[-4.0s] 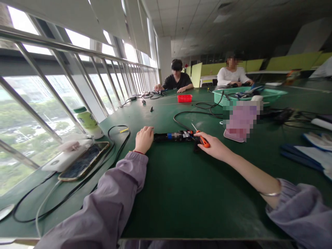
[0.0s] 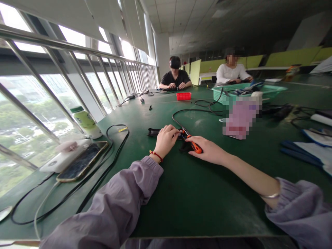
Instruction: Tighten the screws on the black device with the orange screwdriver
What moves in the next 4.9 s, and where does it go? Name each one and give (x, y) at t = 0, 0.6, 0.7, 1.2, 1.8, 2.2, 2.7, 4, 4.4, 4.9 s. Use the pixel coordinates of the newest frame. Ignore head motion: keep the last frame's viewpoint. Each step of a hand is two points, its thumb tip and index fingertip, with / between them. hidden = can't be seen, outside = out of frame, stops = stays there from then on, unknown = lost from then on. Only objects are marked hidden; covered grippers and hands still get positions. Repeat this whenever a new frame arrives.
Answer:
orange screwdriver: (195, 145) (200, 136) (206, 134) (202, 136) (202, 136) (202, 136) (201, 135) (201, 138) stops
left hand: (179, 133)/(179, 134) (177, 137)/(177, 130) (173, 138)/(171, 127) (171, 139)/(168, 133) stops
right hand: (190, 153)/(185, 142) (195, 139)/(193, 133) (201, 134)/(200, 130) (202, 136)/(200, 136) (203, 135)/(202, 133) (204, 134)/(202, 132) (202, 137)/(204, 128) (200, 137)/(201, 133) (199, 138)/(201, 132) (198, 141)/(201, 128)

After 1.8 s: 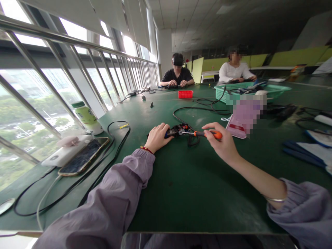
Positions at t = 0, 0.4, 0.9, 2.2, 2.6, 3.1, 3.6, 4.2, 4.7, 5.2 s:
right hand: (205, 133)/(204, 131) (206, 132)/(204, 130) (204, 135)/(206, 126) (202, 135)/(203, 131) (201, 136)/(203, 130) stops

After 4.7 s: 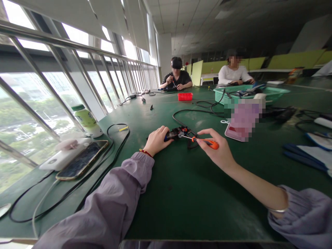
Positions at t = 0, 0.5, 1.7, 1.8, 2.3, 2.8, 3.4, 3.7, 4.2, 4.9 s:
right hand: (197, 142)/(199, 134) (199, 141)/(201, 134) (198, 143)/(199, 134) (199, 143)/(201, 131) (200, 142)/(204, 127) (198, 143)/(202, 130) (201, 140)/(202, 131) (200, 140)/(201, 134) (200, 142)/(204, 128) (200, 141)/(203, 130)

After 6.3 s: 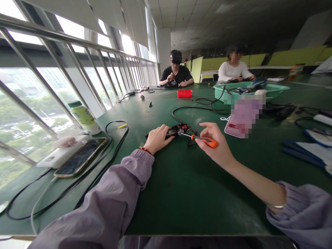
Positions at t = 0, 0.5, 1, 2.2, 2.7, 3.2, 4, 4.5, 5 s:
orange screwdriver: (200, 139) (200, 139) (201, 139) (206, 135) (204, 131) (205, 134) stops
right hand: (197, 140)/(200, 128) (196, 141)/(196, 135) (198, 139)/(198, 140) (204, 134)/(203, 137) (202, 136)/(205, 126) (204, 134)/(207, 122) (205, 134)/(207, 125) (203, 137)/(206, 128) (206, 132)/(209, 126)

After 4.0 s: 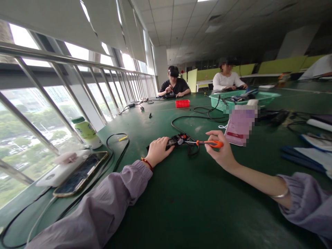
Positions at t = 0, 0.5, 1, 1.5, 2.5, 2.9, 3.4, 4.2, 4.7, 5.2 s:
orange screwdriver: (205, 143) (204, 145) (206, 145) (207, 145) (206, 143) (206, 144) (199, 151) (194, 162) (194, 162) (194, 155)
black corded device: (169, 142) (168, 142) (168, 142) (168, 143) (168, 142) (168, 143) (168, 143) (138, 141) (129, 141) (130, 138)
left hand: (173, 146)/(169, 143) (173, 146)/(169, 142) (173, 146)/(169, 142) (173, 147)/(169, 142) (173, 147)/(169, 142) (173, 146)/(169, 142) (173, 147)/(169, 142) (144, 142)/(138, 140) (132, 143)/(129, 138) (134, 140)/(131, 136)
right hand: (204, 144)/(206, 136) (202, 148)/(205, 138) (205, 142)/(207, 136) (205, 141)/(206, 139) (204, 145)/(207, 134) (206, 143)/(208, 135) (200, 149)/(200, 150) (199, 168)/(187, 160) (199, 168)/(187, 161) (198, 159)/(191, 155)

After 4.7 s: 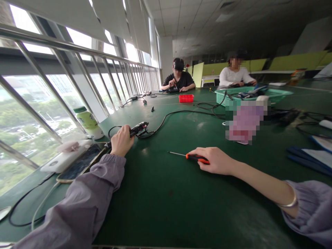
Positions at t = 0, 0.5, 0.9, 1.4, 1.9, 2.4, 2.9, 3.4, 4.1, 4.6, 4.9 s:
orange screwdriver: (195, 158) (196, 150) (203, 139) (203, 145) (206, 140) (206, 141) (205, 142) (207, 142) (203, 149) stops
black corded device: (130, 133) (131, 131) (166, 135) (171, 135) stops
left hand: (133, 135)/(130, 130) (135, 132)/(133, 128) (169, 139)/(168, 132) (177, 139)/(177, 133) (143, 135)/(150, 129) (143, 138)/(148, 136) (155, 150)/(157, 152) (162, 144)/(164, 145) (169, 141)/(171, 141) (176, 135)/(179, 135) (178, 137)/(180, 136)
right hand: (200, 164)/(188, 156) (200, 154)/(192, 150) (204, 143)/(201, 139) (202, 147)/(196, 143) (205, 144)/(201, 141) (205, 145)/(200, 142) (204, 146)/(199, 143) (204, 146)/(200, 144) (201, 155)/(196, 151) stops

